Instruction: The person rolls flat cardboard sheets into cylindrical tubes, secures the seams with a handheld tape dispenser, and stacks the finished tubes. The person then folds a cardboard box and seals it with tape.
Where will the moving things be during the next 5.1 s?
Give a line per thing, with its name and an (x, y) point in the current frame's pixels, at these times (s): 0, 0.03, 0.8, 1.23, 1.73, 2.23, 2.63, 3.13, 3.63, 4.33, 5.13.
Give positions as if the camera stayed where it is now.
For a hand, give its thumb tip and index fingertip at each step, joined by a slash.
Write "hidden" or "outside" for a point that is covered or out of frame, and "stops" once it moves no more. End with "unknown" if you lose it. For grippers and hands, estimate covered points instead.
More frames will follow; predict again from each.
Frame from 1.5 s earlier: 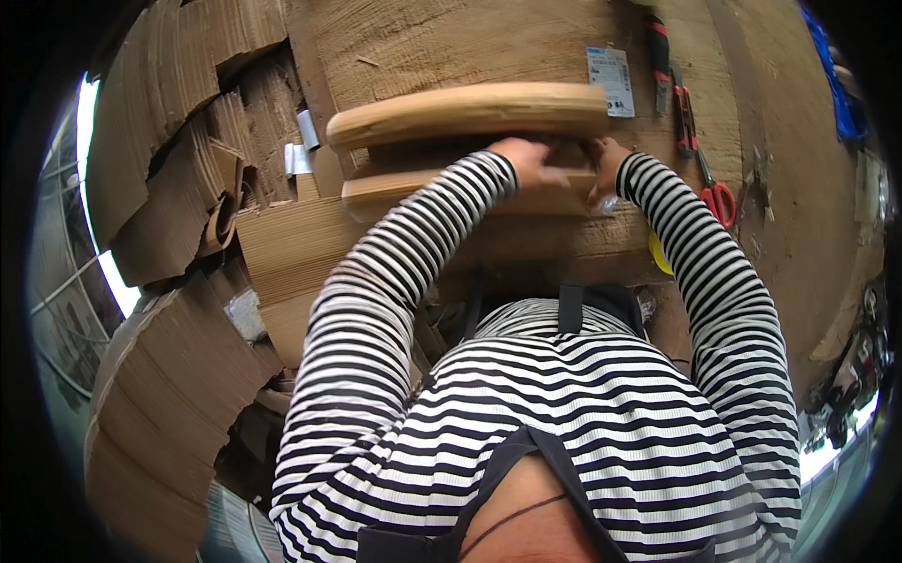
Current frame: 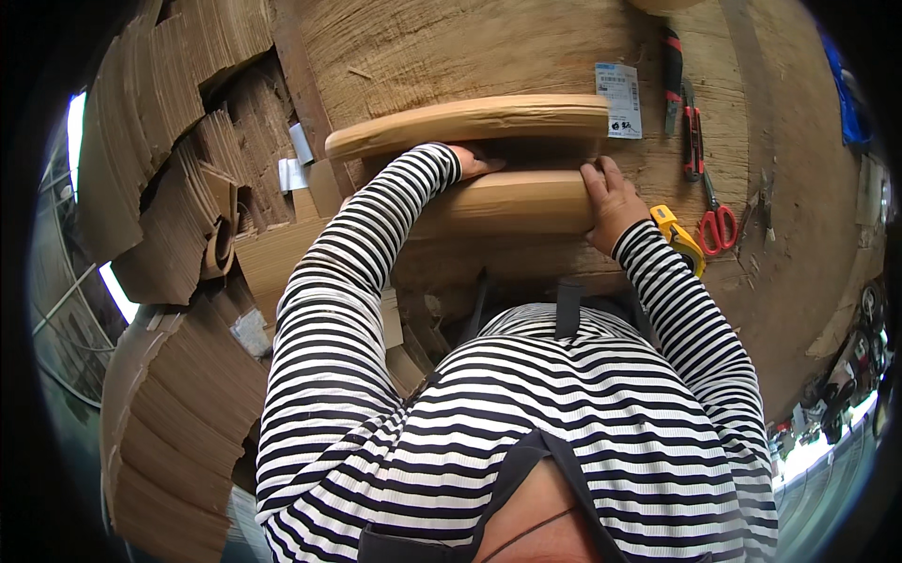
rolled cardboard tube: (472, 176) (474, 174) (490, 201) (496, 224) (483, 221) (470, 185) (470, 212) (457, 196) (475, 215) (464, 214) (477, 219)
left hand: (503, 165)/(486, 158) (502, 164)/(486, 159) (557, 226)/(556, 165) (562, 248)/(565, 186) (570, 205)/(561, 163) (562, 209)/(547, 154) (562, 243)/(556, 190) (570, 234)/(557, 173) (505, 244)/(494, 184) (513, 241)/(499, 190) (515, 240)/(499, 190)
right hand: (595, 229)/(586, 165) (595, 226)/(585, 161) (575, 238)/(616, 178) (588, 241)/(571, 213) (594, 239)/(585, 174) (580, 207)/(585, 159) (581, 253)/(582, 182) (591, 243)/(587, 170) (588, 246)/(587, 180) (596, 242)/(582, 172) (595, 238)/(571, 167)

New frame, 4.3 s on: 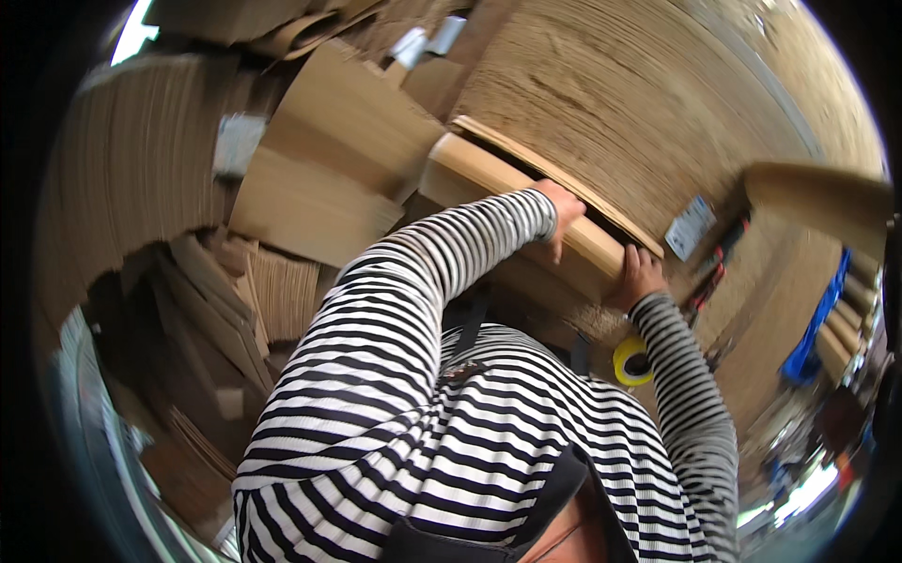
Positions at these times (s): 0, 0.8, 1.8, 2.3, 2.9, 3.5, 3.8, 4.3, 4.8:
rolled cardboard tube: (524, 208) (531, 220) (550, 225) (552, 238) (536, 240) (543, 240) (535, 244) (552, 250) (542, 249)
left hand: (553, 258)/(567, 213) (556, 259)/(564, 213) (629, 217)/(634, 209) (609, 243)/(617, 236) (597, 296)/(626, 255) (603, 284)/(627, 245) (592, 295)/(622, 260) (589, 289)/(621, 261) (595, 288)/(625, 260)
right hand: (606, 304)/(632, 250) (608, 301)/(627, 241) (607, 297)/(627, 249) (592, 298)/(624, 255) (591, 296)/(645, 265) (606, 334)/(633, 306) (608, 296)/(634, 261) (637, 327)/(664, 311) (644, 355)/(657, 341)

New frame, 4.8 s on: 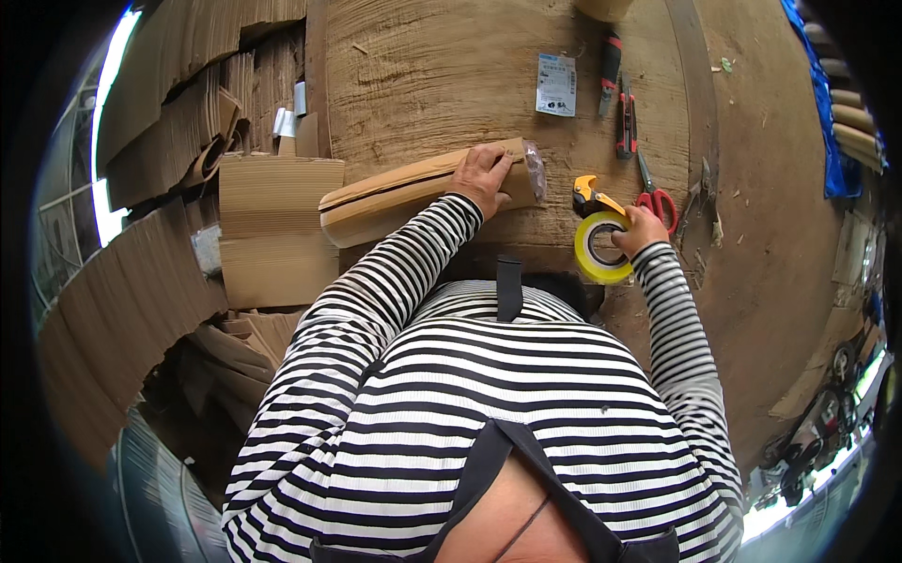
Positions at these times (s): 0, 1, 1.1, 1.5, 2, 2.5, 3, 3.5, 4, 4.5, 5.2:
rolled cardboard tube: (427, 194) (434, 193) (435, 193) (437, 190) (434, 196) (419, 191) (419, 189) (439, 166) (410, 139) (417, 115) (401, 74)
yellow tape dispenser: (602, 234) (551, 170) (555, 168) (570, 166) (562, 179) (544, 216) (542, 240) (540, 206) (528, 159) (520, 132) (514, 106)
left hand: (507, 198)/(509, 155) (527, 188)/(535, 167) (530, 188)/(538, 168) (533, 186)/(551, 166) (527, 200)/(537, 167) (521, 195)/(529, 143) (520, 195)/(522, 132) (504, 156)/(513, 113) (499, 140)/(497, 79) (478, 91)/(482, 50) (479, 71)/(476, 26)
right hand: (615, 235)/(625, 214) (547, 158)/(560, 125) (553, 156)/(565, 124) (564, 149)/(571, 123) (564, 171)/(580, 140) (545, 231)/(561, 188) (540, 277)/(558, 232) (538, 241)/(548, 199) (525, 206)/(540, 157) (518, 169)/(528, 127) (513, 145)/(519, 103)

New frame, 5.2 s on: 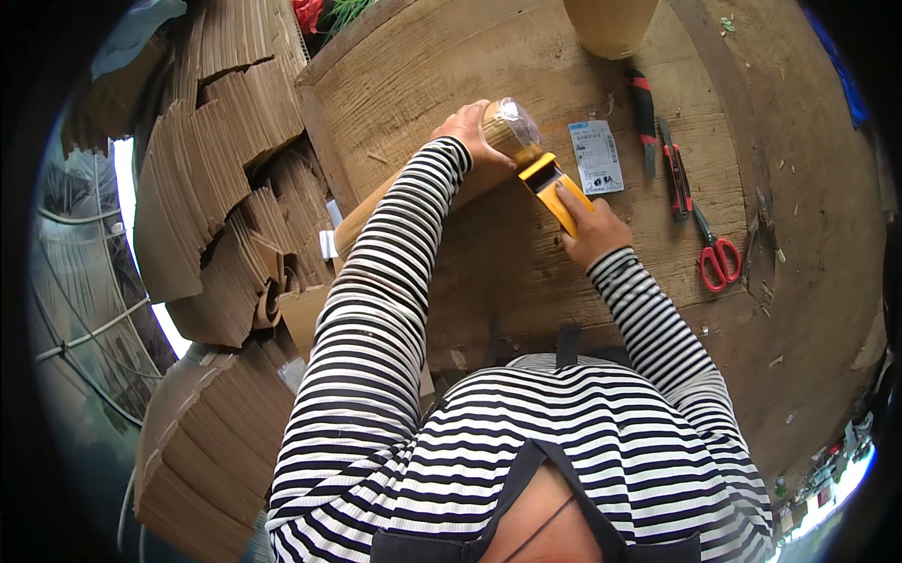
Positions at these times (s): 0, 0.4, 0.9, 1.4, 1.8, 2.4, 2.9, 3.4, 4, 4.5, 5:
rolled cardboard tube: (430, 187) (478, 244) (473, 255) (468, 246) (416, 225) (432, 211) (495, 294) (493, 281) (479, 280) (503, 267) (510, 267)
yellow tape dispenser: (557, 194) (583, 242) (540, 223) (569, 235) (501, 176) (526, 179) (579, 270) (630, 314) (639, 301) (633, 296) (659, 301)
left hand: (508, 162)/(484, 103) (529, 206)/(528, 172) (536, 220)/(489, 166) (507, 206)/(486, 149) (492, 178)/(443, 127) (474, 177)/(446, 129) (528, 251)/(518, 192) (540, 252)/(504, 185) (554, 266)/(545, 192) (581, 307)/(578, 237) (582, 302)/(611, 250)
right hand: (567, 237)/(562, 192) (594, 286)/(590, 240) (562, 271)/(548, 221) (590, 271)/(575, 232) (524, 219)/(508, 170) (546, 209)/(535, 175) (598, 306)/(586, 268) (649, 349)/(635, 308) (654, 317)/(654, 276) (649, 318)/(644, 290) (678, 322)/(665, 299)

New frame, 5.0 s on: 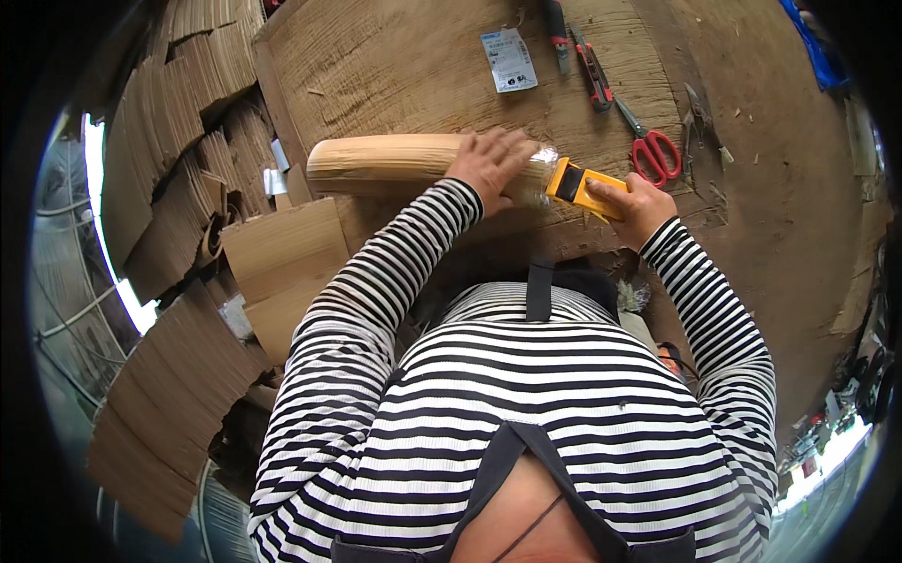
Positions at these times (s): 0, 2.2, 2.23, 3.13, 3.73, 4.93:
rolled cardboard tube: (427, 165) (430, 191) (430, 188) (447, 161) (435, 151) (476, 298)
yellow tape dispenser: (588, 190) (599, 203) (598, 203) (454, 270) (608, 300) (563, 387)
left hand: (507, 203)/(530, 143) (515, 228)/(536, 160) (516, 224)/(534, 157) (518, 151)/(516, 115) (381, 181)/(370, 134) (442, 319)/(400, 223)
right hand: (615, 216)/(593, 186) (603, 204)/(586, 173) (602, 205)/(587, 172) (481, 283)/(470, 252) (610, 319)/(626, 283) (512, 284)/(519, 198)

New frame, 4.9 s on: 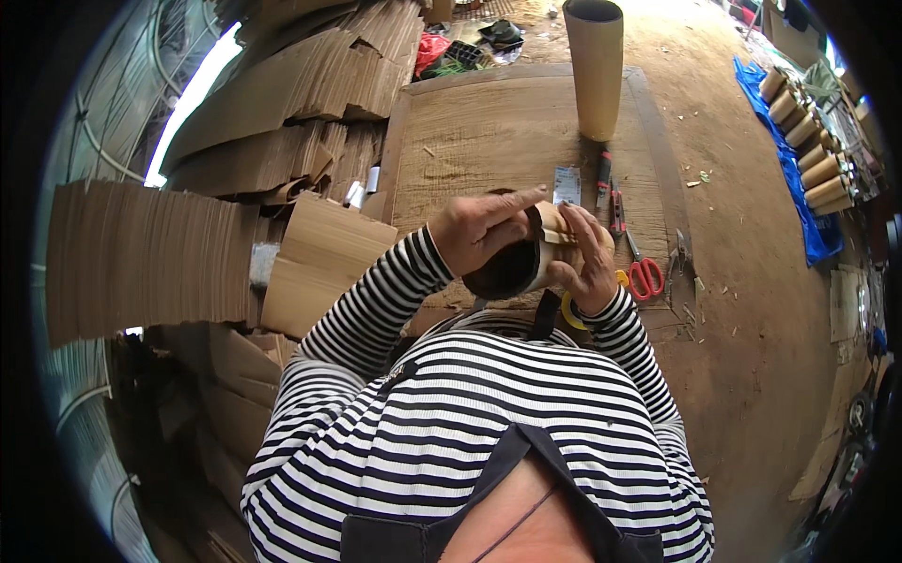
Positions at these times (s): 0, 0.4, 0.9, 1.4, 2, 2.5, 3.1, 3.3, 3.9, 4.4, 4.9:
rolled cardboard tube: (533, 249) (517, 259) (504, 285) (528, 302) (533, 304) (522, 297) (518, 288) (518, 292) (500, 303) (492, 315) (491, 317)
yellow tape dispenser: (585, 305) (585, 305) (585, 305) (585, 305) (585, 305) (585, 305) (585, 305) (598, 285) (590, 299) (565, 284) (544, 279)
left hand: (521, 233)/(525, 178) (489, 228)/(490, 207) (457, 241)/(468, 230) (496, 277)/(498, 250) (519, 314)/(516, 299) (514, 310)/(503, 304) (503, 341)/(499, 321) (484, 343)/(498, 320) (454, 373)/(476, 339) (483, 285)/(510, 287) (504, 270)/(509, 247)
right hand: (550, 261)/(571, 207) (566, 248)/(570, 223) (540, 269)/(542, 248) (572, 294)/(542, 255) (556, 294)/(562, 265) (538, 290)/(516, 268) (564, 327)/(541, 306) (587, 301)/(580, 287) (596, 305)/(603, 293) (591, 308)/(587, 256) (589, 308)/(566, 256)

